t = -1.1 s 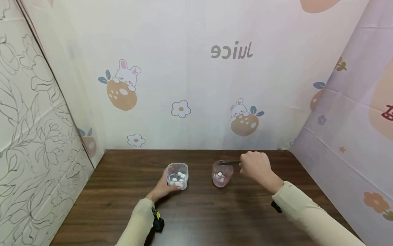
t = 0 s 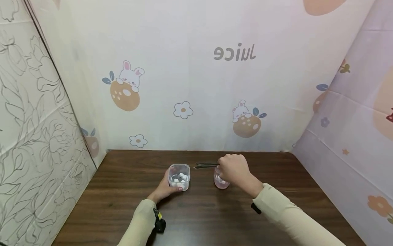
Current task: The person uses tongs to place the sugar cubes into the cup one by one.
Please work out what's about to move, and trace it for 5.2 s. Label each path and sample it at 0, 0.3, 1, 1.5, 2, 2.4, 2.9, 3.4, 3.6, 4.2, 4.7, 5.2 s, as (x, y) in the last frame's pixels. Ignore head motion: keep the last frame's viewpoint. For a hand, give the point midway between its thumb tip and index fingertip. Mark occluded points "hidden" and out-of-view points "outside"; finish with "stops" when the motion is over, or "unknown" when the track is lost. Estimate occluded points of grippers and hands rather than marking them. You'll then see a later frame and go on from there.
dark metal tongs: (208, 165) (198, 167) (187, 173) (183, 177) (183, 176) (183, 176) (184, 174) (190, 171) (192, 169) (201, 166) (213, 162) (226, 160)
white sugar cube: (176, 180) (176, 180) (176, 180) (176, 180) (176, 180) (175, 178) (176, 176) (180, 173) (181, 172) (188, 167) (199, 163) (212, 161)
right hand: (228, 169) (219, 171) (205, 174) (200, 176) (198, 174) (198, 174) (201, 175) (209, 171) (210, 171) (221, 169) (234, 165) (248, 165)

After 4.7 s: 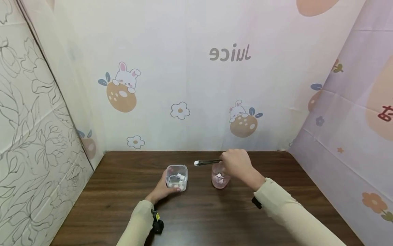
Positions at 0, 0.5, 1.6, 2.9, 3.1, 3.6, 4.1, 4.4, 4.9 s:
dark metal tongs: (209, 162) (223, 160) (231, 172) (229, 168) (228, 165) (213, 164) (192, 169) (187, 171) (181, 175)
white sugar cube: (196, 163) (209, 161) (220, 174) stops
right hand: (230, 164) (244, 164) (250, 174) (249, 169) (249, 168) (235, 167) (212, 170) (204, 171) (197, 172)

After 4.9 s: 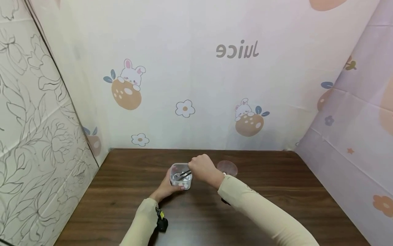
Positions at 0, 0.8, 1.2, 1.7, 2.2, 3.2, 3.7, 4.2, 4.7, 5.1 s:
dark metal tongs: (186, 174) (184, 175) (184, 175) (184, 175) (184, 175) (196, 167) (211, 162) (228, 159) (239, 164) (238, 167)
white sugar cube: hidden (184, 173) (184, 173) (184, 173) (183, 173) (186, 170) (199, 165) (216, 161) (227, 166) (228, 169)
right hand: (202, 171) (197, 173) (197, 171) (197, 174) (197, 177) (215, 168) (232, 163) (250, 162) (258, 166) (257, 166)

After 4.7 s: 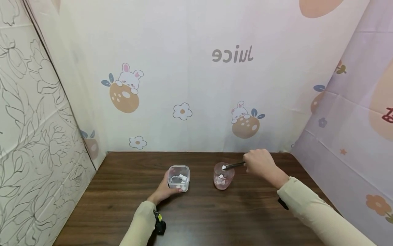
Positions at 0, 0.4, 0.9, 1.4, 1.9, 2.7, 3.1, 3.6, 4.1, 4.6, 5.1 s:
dark metal tongs: (235, 165) (235, 168) (231, 172) (229, 173) (230, 169) (201, 163) (190, 168) (186, 171) stops
white sugar cube: (224, 167) (225, 170) (224, 174) stops
right hand: (254, 166) (253, 167) (245, 171) (244, 170) (250, 169) (223, 167) (208, 173) (204, 168) (200, 169) (196, 171) (202, 169)

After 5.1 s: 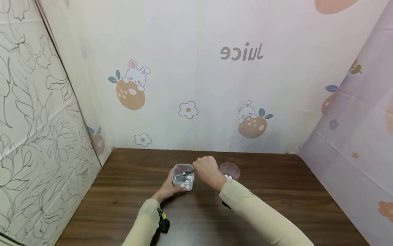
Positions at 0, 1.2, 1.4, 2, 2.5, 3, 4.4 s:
dark metal tongs: (190, 172) (218, 164) (227, 163) (240, 168) (237, 172) (236, 172) (230, 163)
white sugar cube: (185, 174) (208, 164) (217, 163) (231, 168) (229, 173) stops
right hand: (207, 169) (240, 167) (250, 166) (258, 172) (253, 172) (251, 168) (250, 160)

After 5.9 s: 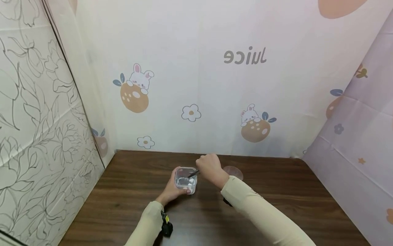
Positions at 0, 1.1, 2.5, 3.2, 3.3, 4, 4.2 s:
dark metal tongs: (195, 174) (191, 180) (207, 169) (231, 165) (235, 166) (237, 177) (237, 178)
white sugar cube: (191, 180) (190, 183) (199, 171) (222, 165) (225, 167) (230, 178) (229, 179)
right hand: (210, 168) (201, 171) (225, 169) (252, 167) (255, 168) (255, 179) (254, 181)

